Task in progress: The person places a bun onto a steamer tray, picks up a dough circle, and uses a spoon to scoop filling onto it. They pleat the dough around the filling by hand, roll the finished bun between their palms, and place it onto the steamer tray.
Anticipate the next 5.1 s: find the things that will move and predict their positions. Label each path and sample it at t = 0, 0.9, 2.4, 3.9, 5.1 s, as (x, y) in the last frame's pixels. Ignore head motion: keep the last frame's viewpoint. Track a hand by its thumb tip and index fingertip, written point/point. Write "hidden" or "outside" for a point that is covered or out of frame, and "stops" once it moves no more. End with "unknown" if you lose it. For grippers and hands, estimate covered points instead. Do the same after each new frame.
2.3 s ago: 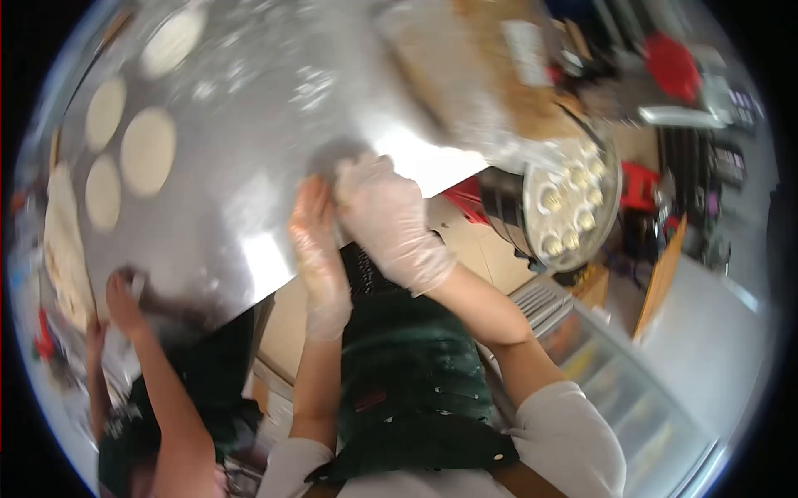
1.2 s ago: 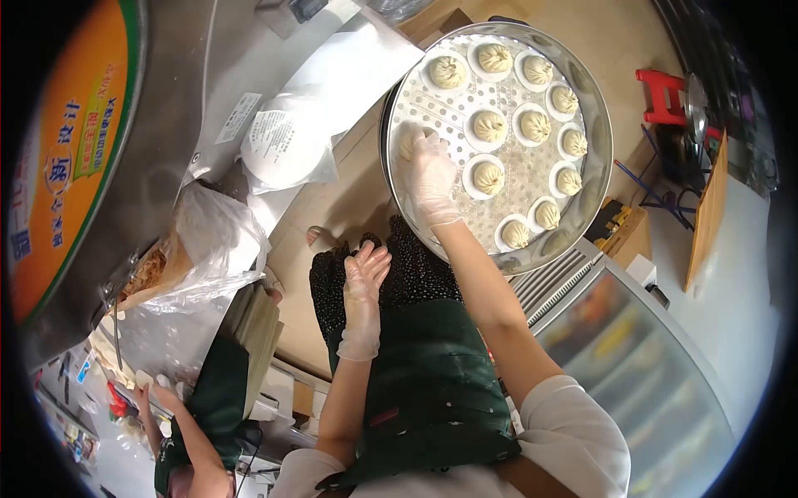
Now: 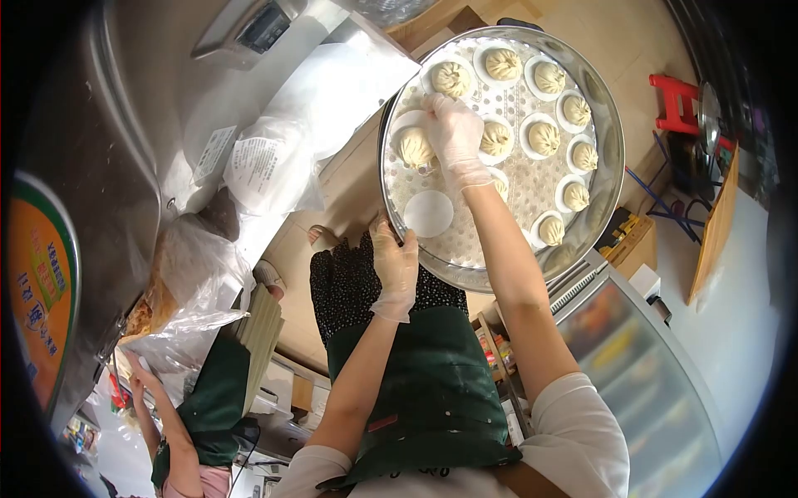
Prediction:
pleated bun: (415, 147) (423, 132) (419, 129) stops
round white paper liner: (429, 213) (429, 213) (429, 213) (429, 213) (411, 176)
left hand: (410, 233)/(393, 210) (415, 202)/(406, 180) (410, 187)/(398, 172) (411, 190)/(401, 177) (353, 306)/(359, 292)
right hand: (432, 112)/(426, 106) (417, 147)/(432, 111) (443, 119)/(443, 100) (454, 138)/(456, 115) (441, 171)/(450, 165)

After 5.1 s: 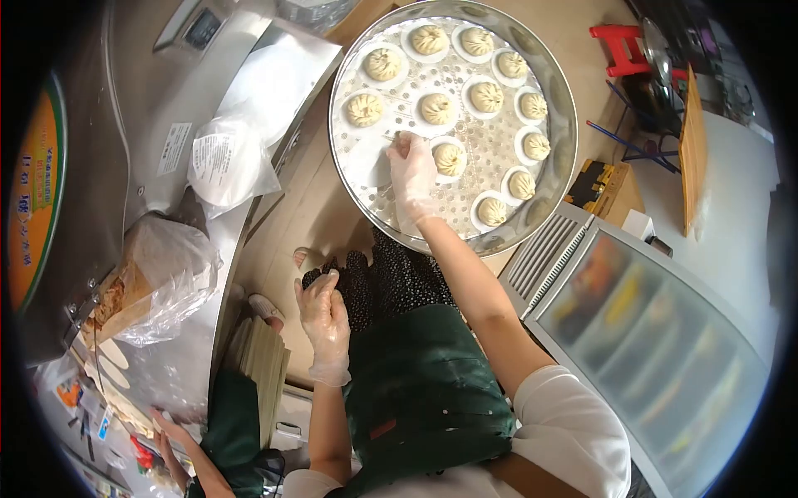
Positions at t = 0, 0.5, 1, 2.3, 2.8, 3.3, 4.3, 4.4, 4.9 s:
round white paper liner: hidden hidden hidden hidden hidden (277, 101) (412, 207) stops
left hand: (335, 294)/(337, 278) (321, 318)/(324, 304) (346, 302)/(349, 287) (361, 280)/(365, 266) (365, 281)/(367, 266) (346, 286)/(348, 274) (341, 295)/(346, 284) (348, 296)/(354, 286) (379, 297)/(384, 285)
right hand: (393, 149)/(401, 141) (486, 139)/(512, 123) (439, 115)/(456, 80) (437, 82)/(429, 81) (398, 63)/(403, 54) (282, 69)/(287, 50) (429, 206)/(434, 202) (439, 208)/(443, 199) (461, 178)/(470, 165)

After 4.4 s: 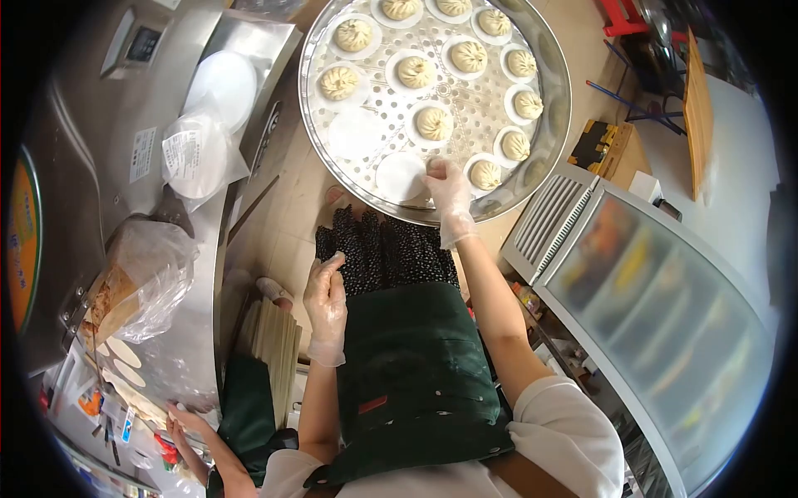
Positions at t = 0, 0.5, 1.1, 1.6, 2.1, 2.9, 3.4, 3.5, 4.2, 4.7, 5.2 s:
round white paper liner: hidden hidden (224, 80) (241, 86) (400, 87) (477, 104) stops
left hand: (335, 272)/(341, 261) (366, 271)/(370, 258) (341, 281)/(342, 270) (338, 272)/(340, 262) (353, 262)/(358, 250) (381, 255)/(387, 242) (381, 263)/(385, 250) (382, 264)/(386, 251) (424, 239)/(430, 221) (401, 255)/(405, 238) (391, 258)/(392, 242)
right hand: (427, 175)/(431, 165) (442, 141)/(451, 127) (252, 76)/(272, 38) (265, 76)/(290, 58) (430, 90)/(432, 88) (499, 106)/(506, 96) (463, 126)/(484, 83) (465, 113)/(487, 73) (506, 172)/(492, 153) (533, 116)/(527, 92) (532, 60)/(527, 38)

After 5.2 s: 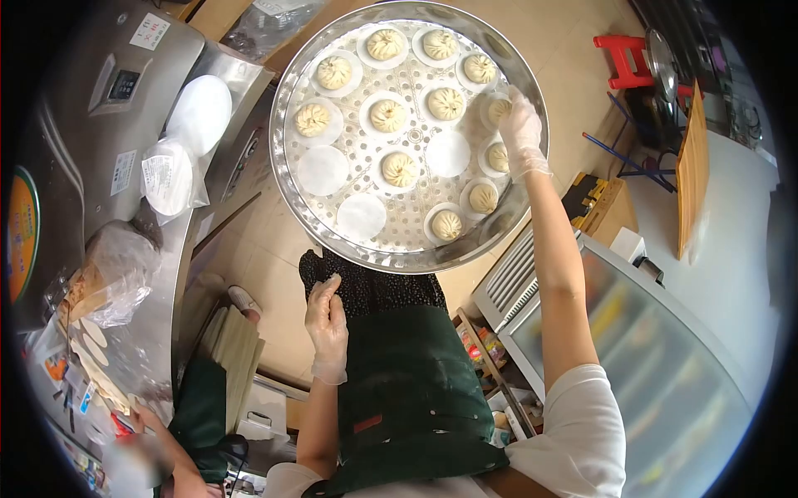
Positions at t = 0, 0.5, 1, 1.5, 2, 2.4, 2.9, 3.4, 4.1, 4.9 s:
flat dough circle: (95, 332) (95, 332) (95, 332) (95, 332) (95, 332) (95, 332) (95, 332) (95, 332) (98, 320) (93, 369)
left hand: (334, 296)/(337, 281) (321, 293)/(323, 278) (313, 290)/(313, 276) (313, 291)/(313, 277) (320, 300)/(320, 286) (318, 352)/(319, 341) (301, 406)/(300, 403) (248, 439)/(250, 438) (120, 382)/(116, 373) (84, 367)/(80, 352)
right hand: (511, 111)/(510, 88) (465, 53)/(466, 29) (401, 50)/(392, 22) (328, 103)/(306, 67) (309, 172)/(308, 126) outside outside unknown

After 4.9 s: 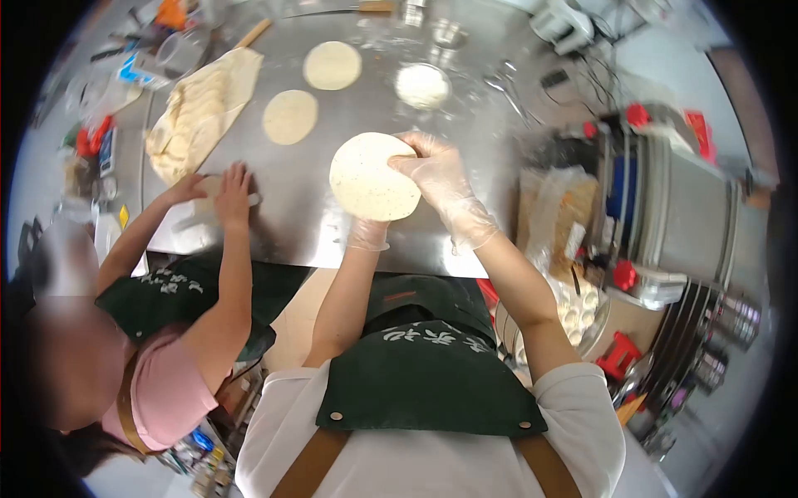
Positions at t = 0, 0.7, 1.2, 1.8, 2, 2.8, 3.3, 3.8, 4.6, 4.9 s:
flat dough circle: (375, 177) (502, 224) (502, 195) (514, 194) (509, 195) (528, 196) (528, 189) (527, 196) (540, 196) (504, 186)
metal spoon: hidden hidden (598, 263) hidden hidden (572, 222) (560, 227) (580, 271) hidden hidden
plastic bag of filling: (559, 222) (559, 222) (559, 222) (559, 222) (559, 222) (559, 222) (559, 222) (559, 222) (568, 209) (573, 210)
left hand: (391, 169)/(391, 151) (511, 200)/(531, 200) (512, 176)/(530, 178) (519, 177)/(536, 178) (525, 190)/(533, 183) (546, 183)/(556, 181) (540, 165)/(559, 168) (539, 171)/(557, 176) (554, 170)/(574, 180) (516, 164)/(530, 167)
right hand: (388, 163)/(384, 141) (561, 286)/(575, 275) (594, 289)/(599, 274) (586, 246)/(598, 233) (570, 239)/(574, 229) (563, 258)/(579, 238) (552, 269)/(565, 246) (563, 288)/(582, 273) (569, 250)/(567, 246) (577, 252)/(588, 245)

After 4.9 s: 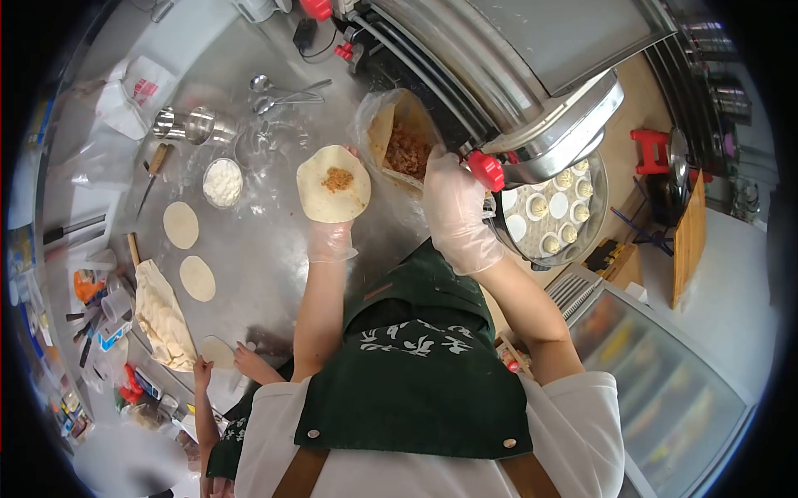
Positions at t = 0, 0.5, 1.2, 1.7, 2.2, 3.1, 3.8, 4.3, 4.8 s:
flat dough circle: (334, 184) (359, 196) (366, 199) (354, 200) (337, 182) (329, 189) (333, 181) (351, 182) (352, 182)
metal spoon: hidden hidden hidden (430, 174) (442, 168) (371, 197) (447, 173) (429, 164) (414, 157)
left hand: (312, 168)/(331, 149) (345, 179)/(358, 165) (353, 182)/(365, 167) (339, 180)/(359, 166) (315, 162)/(350, 142) (299, 161)/(331, 132) (304, 159)/(329, 138) (331, 163)/(348, 151) (359, 164)/(362, 159)
right hand: (439, 176)/(445, 157) (443, 180)/(443, 179) (444, 195)/(447, 189) (435, 179)/(430, 174) (455, 202)/(454, 176) (412, 251)/(393, 221) (458, 204)/(455, 179) (436, 175)/(436, 163) (421, 163)/(414, 154)

